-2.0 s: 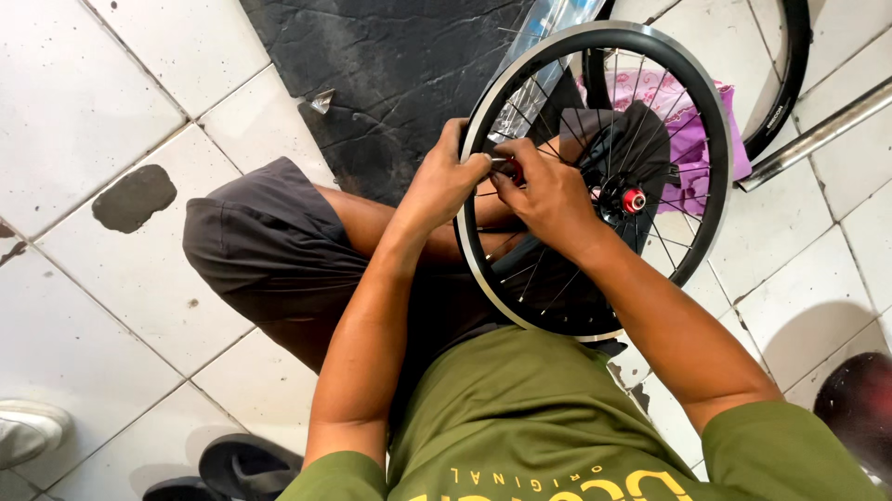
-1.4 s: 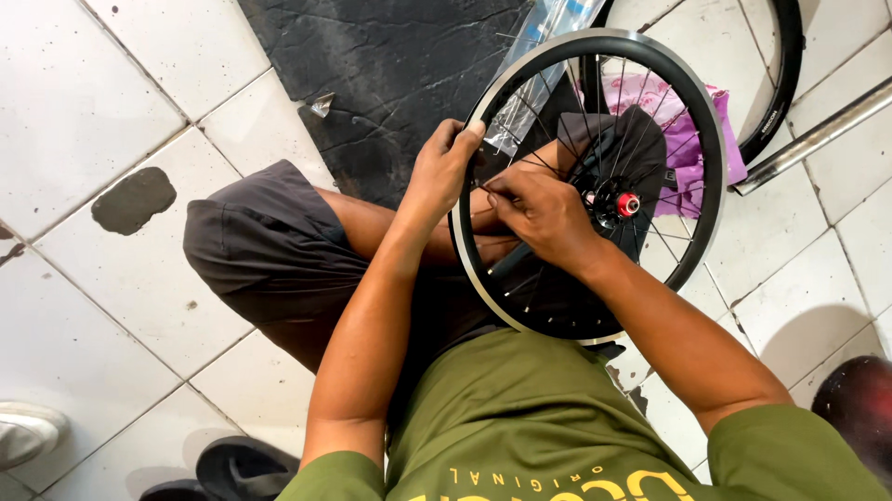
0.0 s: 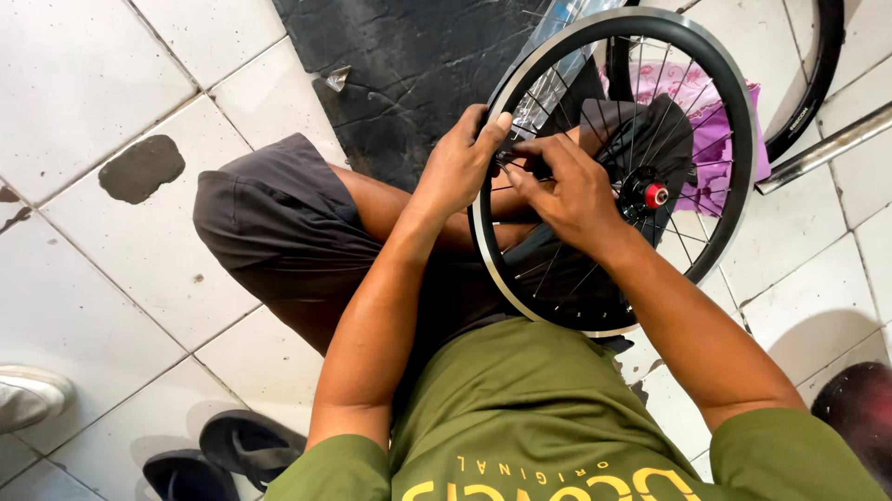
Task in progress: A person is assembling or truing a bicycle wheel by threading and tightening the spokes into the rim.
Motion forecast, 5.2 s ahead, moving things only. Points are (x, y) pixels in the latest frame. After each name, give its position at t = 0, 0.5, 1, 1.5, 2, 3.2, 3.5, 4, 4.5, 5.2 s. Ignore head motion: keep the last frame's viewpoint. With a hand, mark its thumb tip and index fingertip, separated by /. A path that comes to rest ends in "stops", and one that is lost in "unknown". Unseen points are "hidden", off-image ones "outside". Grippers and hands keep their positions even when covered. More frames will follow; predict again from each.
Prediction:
black spoked bicycle wheel with red hub: (616, 177) (616, 176) (616, 176) (617, 176) (615, 178) (626, 172) (764, 154) (643, 146) (696, 178) (681, 174)
small red and silver spoke wrench: (513, 157) (514, 156) (515, 163) (514, 165) (510, 159) (778, 150) outside (797, 123) (849, 156) (805, 172)
left hand: (506, 116)/(507, 120) (501, 118)/(501, 125) (500, 113)/(502, 122) (501, 112)/(504, 122) (500, 112)/(504, 120) (508, 101)/(511, 118) (545, 185)/(588, 95) (506, 137)/(507, 129) (563, 143)/(564, 141) (566, 119)/(558, 142)
right hand: (512, 171)/(515, 150) (504, 179)/(515, 145) (517, 167)/(516, 154) (521, 168)/(520, 162) (516, 171)/(518, 161) (780, 155)/(781, 163) outside (802, 133)/(798, 137) (854, 171)/(850, 175) (813, 182)/(811, 188)

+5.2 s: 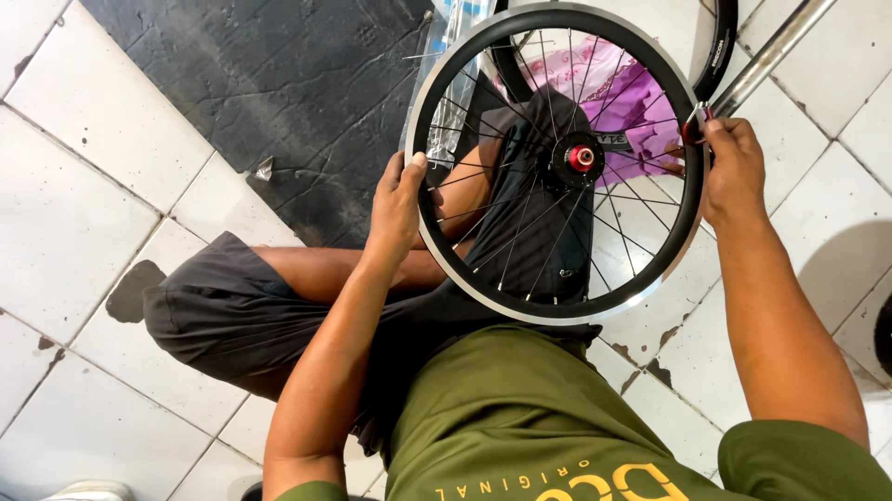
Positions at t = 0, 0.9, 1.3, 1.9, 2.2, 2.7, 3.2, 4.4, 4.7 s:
black spoked bicycle wheel with red hub: (563, 161) (537, 145) (409, 109) (291, 109) (330, 114) (363, 108) (491, 121) (556, 156) (558, 157)
small red and silver spoke wrench: (701, 116) (709, 97) (626, 72) (496, 32) (520, 23) (564, 6) (690, 10) (724, 96) (732, 101)
left hand: (419, 155)/(426, 174) (350, 140)/(374, 140) (91, 147)/(154, 125) outside (29, 210)/(117, 170) outside/(74, 150) (318, 141)/(341, 157) (393, 160)/(410, 174) (392, 162)/(413, 175)
right hand: (712, 123)/(712, 129) (722, 104)/(720, 105) (633, 49)/(609, 52) (499, 42)/(488, 54) outside (575, 18)/(556, 30) (693, 25)/(690, 33) (726, 107)/(728, 113) (732, 115)/(730, 116)

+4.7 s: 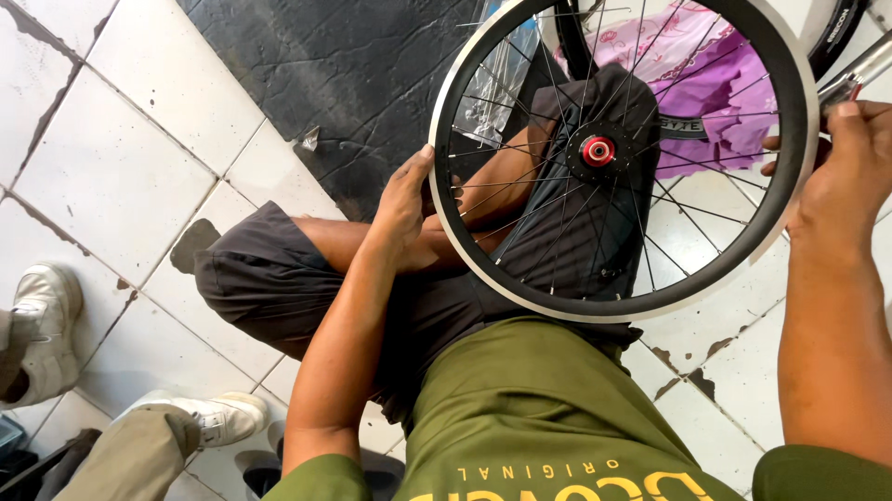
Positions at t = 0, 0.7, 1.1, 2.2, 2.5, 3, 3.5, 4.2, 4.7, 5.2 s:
black spoked bicycle wheel with red hub: (613, 150) (590, 155) (563, 159) (568, 156) stops
small red and silver spoke wrench: (842, 95) (487, 160) (482, 155) (459, 185) (467, 177) (463, 191) (461, 184) (459, 187) (470, 193) (471, 189)
left hand: (430, 146)/(452, 160) (450, 192)/(460, 178) (441, 173)/(448, 176) (451, 168)/(452, 181) (451, 171)/(452, 187) (451, 175)/(452, 191) (447, 178)/(453, 185) (449, 181)/(452, 190) (448, 187)/(450, 193) (453, 189)/(452, 195)
right hand: (839, 111)/(836, 112) (493, 180)/(493, 159) (486, 171)/(490, 158) (461, 195)/(449, 178) (470, 184)/(463, 166) (462, 202)/(460, 190) (453, 207)/(456, 171) (454, 208)/(453, 177) (463, 200)/(458, 171) (470, 198)/(462, 173)

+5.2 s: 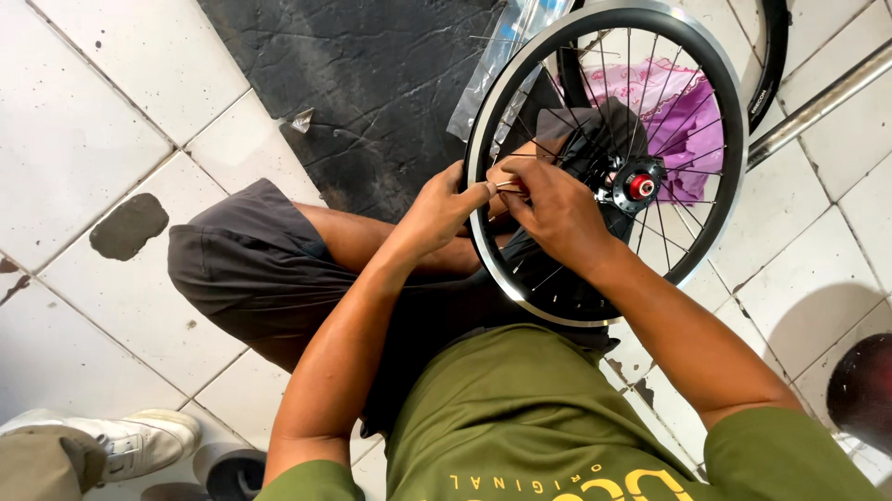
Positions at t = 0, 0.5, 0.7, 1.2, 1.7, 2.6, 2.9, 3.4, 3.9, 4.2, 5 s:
small red and silver spoke wrench: (509, 186) (503, 195) (502, 183) (501, 222) (507, 219) (503, 179) (504, 177) (501, 182) stops
left hand: (489, 185)/(480, 192) (488, 181)/(480, 191) (496, 181)/(483, 194) (480, 143)/(487, 148) (473, 145)/(480, 138) (475, 149)/(481, 146) (488, 170)/(479, 156) (484, 163)/(479, 162) (487, 176)/(479, 167) (488, 172)/(481, 168) (490, 180)/(483, 165)
right hand: (504, 196)/(503, 169) (498, 202)/(501, 186) (499, 194)/(498, 174) (496, 225)/(505, 209) (508, 226)/(511, 221) (499, 191)/(494, 171) (498, 191)/(500, 165) (497, 192)/(499, 174) (494, 190)/(494, 169) (496, 195)/(495, 176) (495, 192)/(499, 179)

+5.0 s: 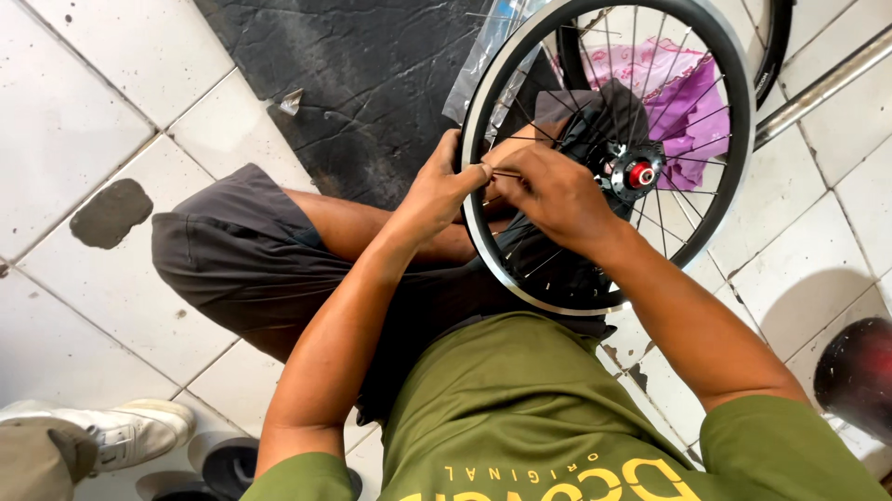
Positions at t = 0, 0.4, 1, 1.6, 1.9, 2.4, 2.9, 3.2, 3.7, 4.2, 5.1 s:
small red and silver spoke wrench: (505, 173) (501, 169) (505, 178) (498, 165) (492, 164) (499, 166) (497, 178) (497, 171) (504, 176) (501, 182) (497, 212)
left hand: (487, 168)/(480, 152) (490, 171)/(481, 153) (495, 176)/(485, 157) (475, 137)/(477, 131) (476, 137)/(479, 132) (484, 153)/(473, 140) (478, 159)/(474, 151) (485, 163)/(480, 151) (489, 169)/(482, 148) (484, 169)/(477, 152) (476, 135)/(478, 132)
right hand: (492, 180)/(496, 167) (492, 188)/(499, 156) (495, 192)/(496, 162) (495, 174)/(496, 148) (492, 167)/(487, 157) (497, 180)/(502, 151) (494, 186)/(496, 177) (493, 179)/(494, 163) (496, 186)/(502, 161) (483, 195)/(491, 167) (505, 214)/(500, 207)

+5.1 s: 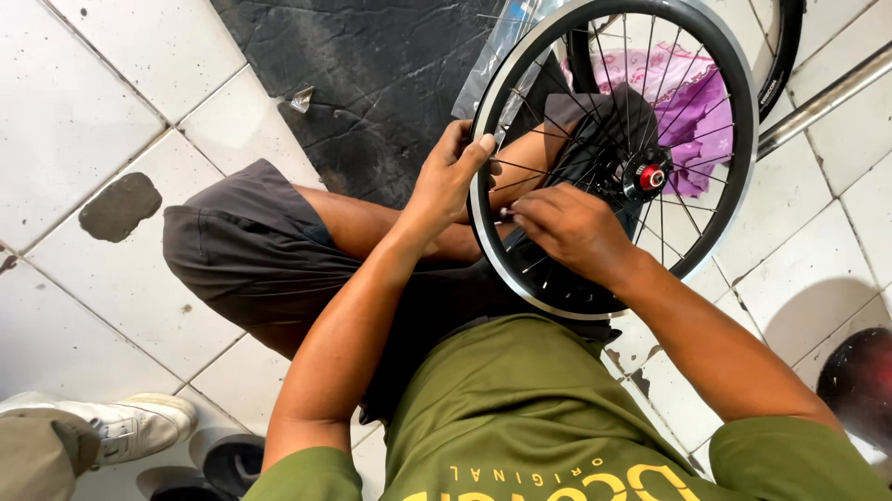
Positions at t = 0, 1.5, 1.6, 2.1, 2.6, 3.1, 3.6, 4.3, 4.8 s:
small red and silver spoke wrench: (507, 213) (510, 170) (507, 173) (510, 170) (508, 170) (517, 174) (510, 179) (522, 183) (504, 168)
left hand: (489, 136)/(491, 133) (494, 154)/(489, 136) (493, 155)/(488, 142) (499, 167)/(491, 142) (499, 162)/(487, 145) (517, 178)/(505, 151) (498, 169)/(490, 158) (491, 142)/(492, 142) (497, 151)/(489, 147)
right hand: (516, 215)/(511, 209) (501, 174)/(513, 163) (501, 180)/(509, 171) (499, 189)/(506, 160) (504, 176)/(507, 164) (505, 190)/(512, 163) (502, 189)/(504, 162) (529, 195)/(529, 181) (506, 169)/(497, 159)

